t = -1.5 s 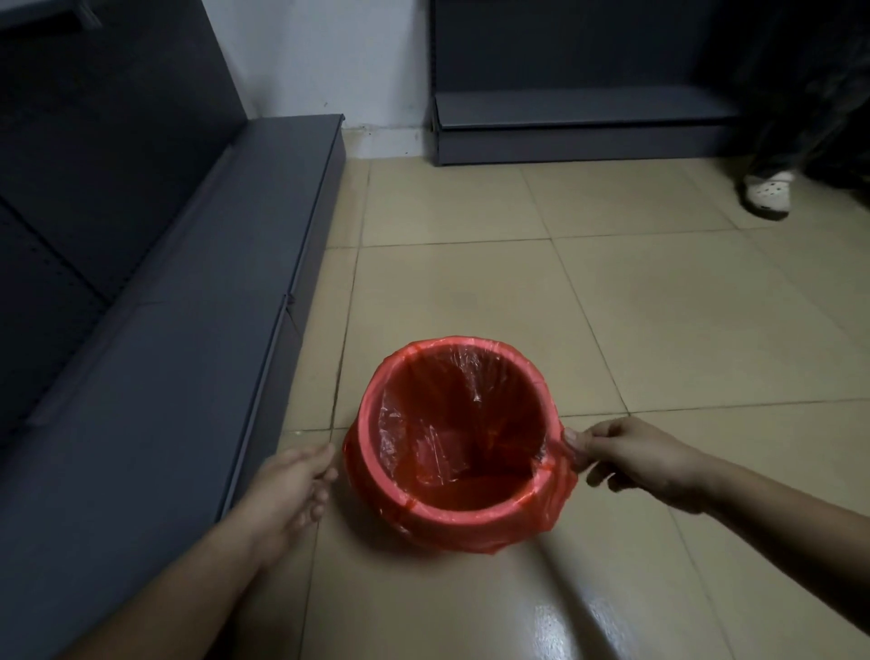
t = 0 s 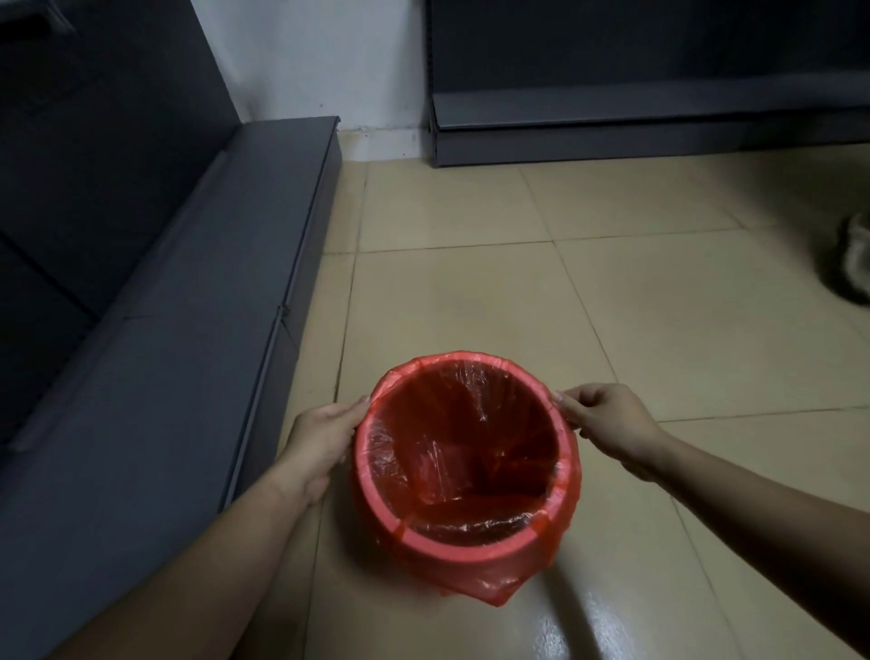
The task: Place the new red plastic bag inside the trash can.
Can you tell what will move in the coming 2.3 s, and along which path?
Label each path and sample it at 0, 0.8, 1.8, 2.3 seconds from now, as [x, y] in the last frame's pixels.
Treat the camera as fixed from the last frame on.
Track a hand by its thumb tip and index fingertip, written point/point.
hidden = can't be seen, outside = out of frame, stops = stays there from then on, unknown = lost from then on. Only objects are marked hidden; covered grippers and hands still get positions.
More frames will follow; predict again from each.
left hand: [373, 396]/[379, 413] [387, 358]/[390, 373] [438, 576]/[422, 598] [426, 580]/[415, 589]
right hand: [550, 391]/[548, 414] [530, 352]/[525, 369] [533, 548]/[553, 569] [531, 570]/[563, 584]

